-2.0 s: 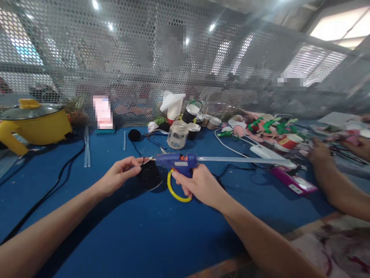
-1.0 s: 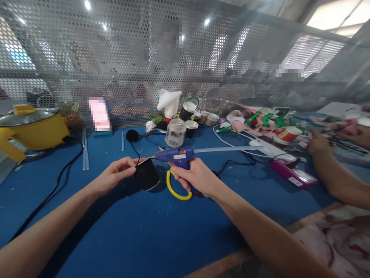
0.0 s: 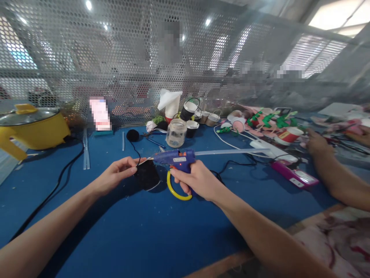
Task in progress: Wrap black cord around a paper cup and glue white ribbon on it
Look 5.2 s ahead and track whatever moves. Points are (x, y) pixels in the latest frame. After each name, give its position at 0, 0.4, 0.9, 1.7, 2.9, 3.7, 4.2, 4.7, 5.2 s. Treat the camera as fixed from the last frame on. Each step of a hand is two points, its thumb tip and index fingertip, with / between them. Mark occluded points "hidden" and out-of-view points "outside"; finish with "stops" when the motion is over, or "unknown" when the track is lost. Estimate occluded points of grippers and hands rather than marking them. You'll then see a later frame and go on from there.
blue hot glue gun: (179, 159) (177, 161) (173, 164) (175, 161) (181, 118) (180, 123) stops
black cord strand: (138, 154) (138, 155) (138, 155) (137, 155) (134, 155) (136, 156) (148, 152) (149, 155) (146, 153)
right hand: (172, 170)/(179, 182) (170, 173)/(178, 185) (167, 176)/(178, 189) (170, 173)/(177, 185) (179, 118)/(179, 125) (134, 148)/(139, 162) (157, 161)/(154, 163) (162, 165)/(161, 169) (158, 164)/(162, 168)

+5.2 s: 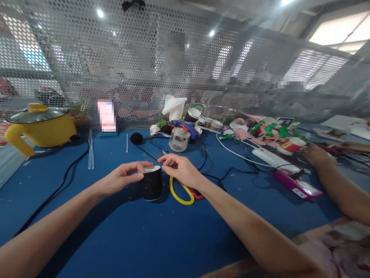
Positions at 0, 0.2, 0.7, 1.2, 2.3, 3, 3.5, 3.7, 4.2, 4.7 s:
blue hot glue gun: (186, 127) (186, 127) (186, 127) (186, 127) (186, 127) (186, 127) (185, 125) (184, 119) (184, 158) (176, 171)
paper cup wrapped in black cord: (151, 183) (150, 183) (147, 185) (149, 187) (153, 192) (152, 183) (151, 183) (151, 183) (150, 173) (150, 175)
black cord strand: (151, 155) (150, 156) (149, 158) (147, 159) (152, 166) (147, 157) (144, 159) (144, 160) (142, 155) (142, 157)
left hand: (146, 173)/(142, 177) (145, 173)/(141, 177) (148, 179)/(147, 173) (153, 181)/(150, 183) (154, 179)/(148, 183) (150, 176)/(147, 179) (149, 177)/(146, 180) (149, 176)/(145, 179) (147, 166)/(142, 171) (147, 167)/(142, 172)
right hand: (163, 167)/(166, 170) (163, 170)/(165, 172) (160, 175)/(161, 177) (161, 178)/(161, 181) (154, 161)/(152, 163) (193, 123)/(200, 128) (183, 129)/(186, 131) (184, 126)/(186, 128) (177, 171)/(179, 178) (171, 180)/(172, 185)

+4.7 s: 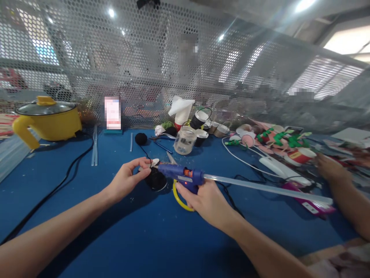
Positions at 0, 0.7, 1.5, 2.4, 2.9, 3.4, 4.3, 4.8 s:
blue hot glue gun: (184, 175) (186, 174) (188, 168) (189, 166) (188, 168) (189, 168) (187, 170) (184, 174)
right hand: (177, 184)/(178, 188) (178, 182)/(179, 186) (180, 177)/(183, 187) (180, 176)/(186, 188) (180, 177)/(184, 187) (180, 178)/(186, 189) (178, 179)/(185, 193) (178, 182)/(178, 186)

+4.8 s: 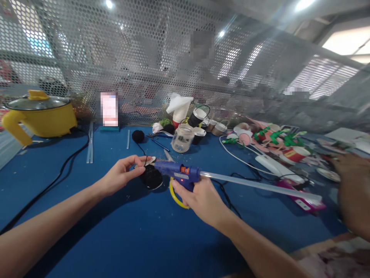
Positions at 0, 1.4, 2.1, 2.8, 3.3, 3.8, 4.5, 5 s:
blue hot glue gun: (180, 172) (188, 164) (193, 129) (189, 127) (192, 129) stops
paper cup wrapped in black cord: (151, 174) (152, 174) (149, 174) (150, 175) (151, 177) (153, 185) (154, 186) (151, 188)
black cord strand: (145, 154) (145, 153) (141, 153) (142, 154) (146, 159) (155, 154) (156, 157) (154, 158)
left hand: (147, 167)/(142, 170) (146, 167)/(141, 170) (146, 167)/(141, 171) (146, 169)/(141, 173) (147, 172)/(141, 176) (149, 173)/(143, 178) (149, 174)/(144, 177) (151, 183)/(148, 178)
right hand: (174, 180)/(174, 184) (177, 174)/(181, 186) (187, 132)/(189, 140) (187, 123)/(190, 133) (146, 154)/(147, 162) (164, 165)/(168, 168) (162, 166)/(165, 169) (161, 167)/(165, 172)

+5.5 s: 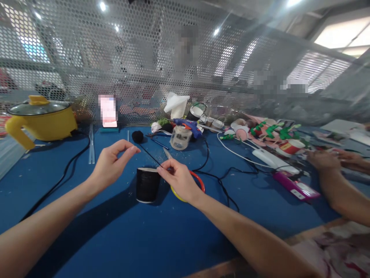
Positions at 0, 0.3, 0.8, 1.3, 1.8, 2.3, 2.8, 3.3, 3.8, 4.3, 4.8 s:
blue hot glue gun: (188, 126) (188, 126) (188, 126) (188, 126) (188, 126) (189, 125) (187, 121) (184, 156) (176, 167) (175, 167) (178, 164)
paper cup wrapped in black cord: (148, 185) (148, 185) (155, 178) (153, 181) (153, 182) (153, 176) (152, 176) (151, 169) stops
black cord strand: (152, 158) (152, 157) (155, 155) (153, 156) (146, 161) (143, 157) stops
left hand: (137, 148)/(138, 156) (135, 149)/(134, 159) (135, 154)/(129, 162) (152, 172)/(152, 174) (152, 171)/(150, 176) (149, 168)/(146, 171) (148, 169)/(145, 172) (145, 164)/(143, 167) stops
right hand: (158, 168)/(163, 173) (158, 168)/(163, 172) (163, 164)/(168, 169) (159, 166)/(164, 171) (165, 157)/(161, 159) (194, 121)/(198, 130) (187, 125)/(188, 129) (175, 167)/(174, 172) (169, 176)/(172, 180) (169, 175)/(170, 178) (170, 173)/(172, 179)

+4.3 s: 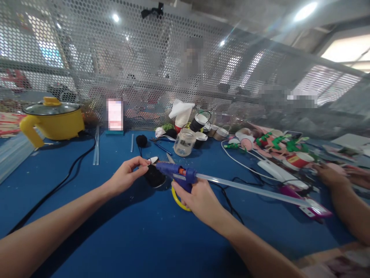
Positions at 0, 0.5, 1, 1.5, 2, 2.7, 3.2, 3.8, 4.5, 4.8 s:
blue hot glue gun: (179, 173) (182, 171) (181, 172) (183, 168) (182, 171) (183, 170) (182, 170) (182, 171) (202, 138) (194, 130)
right hand: (173, 181)/(173, 184) (174, 179)/(175, 185) (174, 179)/(175, 184) (176, 177)/(180, 187) (174, 179)/(177, 186) (175, 177)/(178, 185) (174, 179)/(176, 185) (174, 179)/(178, 187) (192, 142)/(195, 146) (189, 126)/(192, 134)

